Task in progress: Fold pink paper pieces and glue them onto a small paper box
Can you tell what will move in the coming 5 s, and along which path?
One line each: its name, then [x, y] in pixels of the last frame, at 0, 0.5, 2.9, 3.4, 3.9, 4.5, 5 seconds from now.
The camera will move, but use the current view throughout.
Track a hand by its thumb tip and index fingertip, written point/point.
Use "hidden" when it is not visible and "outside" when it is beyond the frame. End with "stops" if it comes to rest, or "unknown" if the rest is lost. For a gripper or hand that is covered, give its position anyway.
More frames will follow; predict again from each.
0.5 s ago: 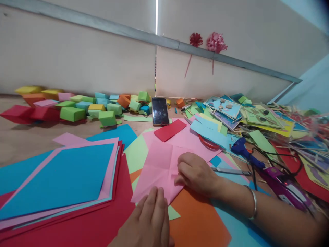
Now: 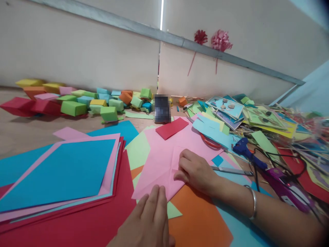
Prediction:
pink origami paper: [161, 172] [162, 170] [170, 167] [172, 166] [168, 157] [171, 160] [171, 162]
right hand: [171, 175]/[182, 173] [170, 174]/[180, 172] [212, 163]/[211, 161] [203, 149]/[193, 149] [206, 198]/[199, 207] [189, 177]/[190, 185] [182, 169]/[184, 172]

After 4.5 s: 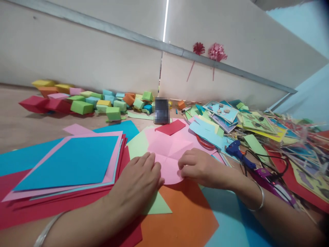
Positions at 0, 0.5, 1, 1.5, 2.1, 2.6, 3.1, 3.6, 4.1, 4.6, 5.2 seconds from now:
left hand: [156, 172]/[154, 174] [149, 192]/[158, 191] [148, 192]/[158, 196] [160, 187]/[162, 193] [163, 191]/[170, 184] [164, 191]/[169, 187] [157, 196]/[158, 204] [160, 179]/[166, 177] [162, 181]/[163, 164] [169, 198]/[165, 174] [168, 205]/[166, 185]
right hand: [183, 171]/[183, 178] [177, 165]/[179, 168] [178, 165]/[180, 167] [177, 164]/[179, 168] [172, 169]/[178, 166] [188, 169]/[195, 160] [188, 169]/[195, 161] [193, 150]/[188, 147] [186, 163]/[185, 168] [183, 169]/[185, 170] [173, 160]/[183, 161]

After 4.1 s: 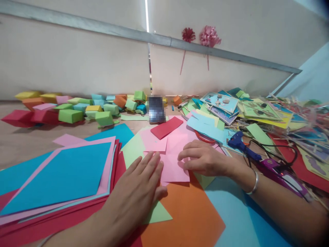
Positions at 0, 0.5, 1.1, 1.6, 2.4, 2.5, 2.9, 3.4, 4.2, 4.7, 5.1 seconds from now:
left hand: [161, 184]/[162, 166] [170, 202]/[165, 176] [170, 209]/[167, 187] [162, 195]/[162, 195] [166, 199]/[166, 195] [165, 200]/[166, 194] [168, 193]/[169, 193] [169, 199]/[162, 206] [169, 185]/[170, 183] [165, 186]/[170, 172] [167, 185]/[174, 170]
right hand: [185, 163]/[185, 169] [181, 171]/[184, 171] [171, 161]/[182, 161] [172, 161]/[182, 161] [173, 161]/[181, 160] [173, 161]/[180, 160] [173, 160]/[179, 159] [185, 165]/[190, 154] [188, 147]/[182, 147] [183, 169]/[182, 167] [179, 161]/[184, 167]

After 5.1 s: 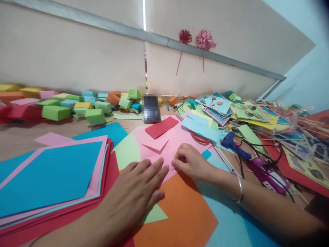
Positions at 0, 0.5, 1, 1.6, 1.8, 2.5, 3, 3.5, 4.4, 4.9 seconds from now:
left hand: [161, 185]/[169, 169] [161, 187]/[165, 173] [160, 190]/[163, 179] [157, 191]/[156, 191] [159, 199]/[155, 204] [161, 189]/[156, 196] [157, 185]/[153, 194] [159, 178]/[151, 184] [157, 183]/[156, 171] [157, 193]/[156, 185]
right hand: [174, 161]/[179, 166] [174, 166]/[177, 164] [179, 171]/[183, 173] [185, 173]/[188, 178] [188, 173]/[188, 178] [192, 175]/[189, 179] [192, 175]/[189, 179] [191, 175]/[189, 179] [180, 157]/[177, 160] [173, 161]/[173, 161]

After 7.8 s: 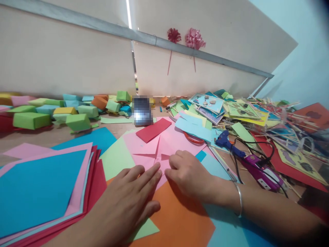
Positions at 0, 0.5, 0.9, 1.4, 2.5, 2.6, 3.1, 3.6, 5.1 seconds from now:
pink origami paper: [155, 157] [156, 158] [156, 157] [153, 163] [154, 170] [154, 169] [153, 170] [152, 170] [154, 156]
left hand: [157, 199]/[162, 175] [156, 201]/[162, 175] [163, 212]/[158, 193] [150, 182]/[148, 193] [138, 169]/[144, 171] [143, 170]/[143, 173] [142, 167]/[141, 160] [145, 169]/[142, 165] [151, 164]/[145, 154]
right hand: [170, 167]/[175, 177] [176, 167]/[179, 178] [173, 169]/[177, 179] [171, 167]/[169, 172] [163, 164]/[166, 168] [164, 163]/[166, 168] [161, 164]/[165, 165] [159, 168]/[164, 164] [166, 158]/[168, 156]

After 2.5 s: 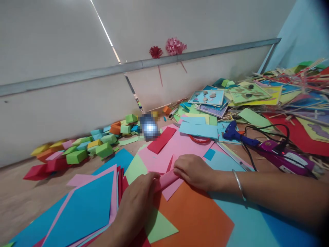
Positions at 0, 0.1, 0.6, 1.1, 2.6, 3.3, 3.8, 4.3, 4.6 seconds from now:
pink origami paper: [167, 177] [167, 176] [166, 177] [166, 177] [161, 165] [162, 174] stops
left hand: [152, 179]/[159, 179] [156, 179]/[158, 181] [156, 176]/[155, 170] [158, 178]/[158, 174] [159, 174]/[156, 165] [157, 177]/[158, 176] [159, 180]/[158, 175] [158, 174]/[158, 178] [161, 177]/[160, 175]
right hand: [174, 170]/[177, 173] [174, 169]/[178, 172] [172, 171]/[177, 170] [172, 174]/[176, 169] [170, 166]/[174, 162] [167, 174]/[170, 168] [170, 178]/[173, 174] [167, 175]/[172, 172] [168, 176]/[169, 171]

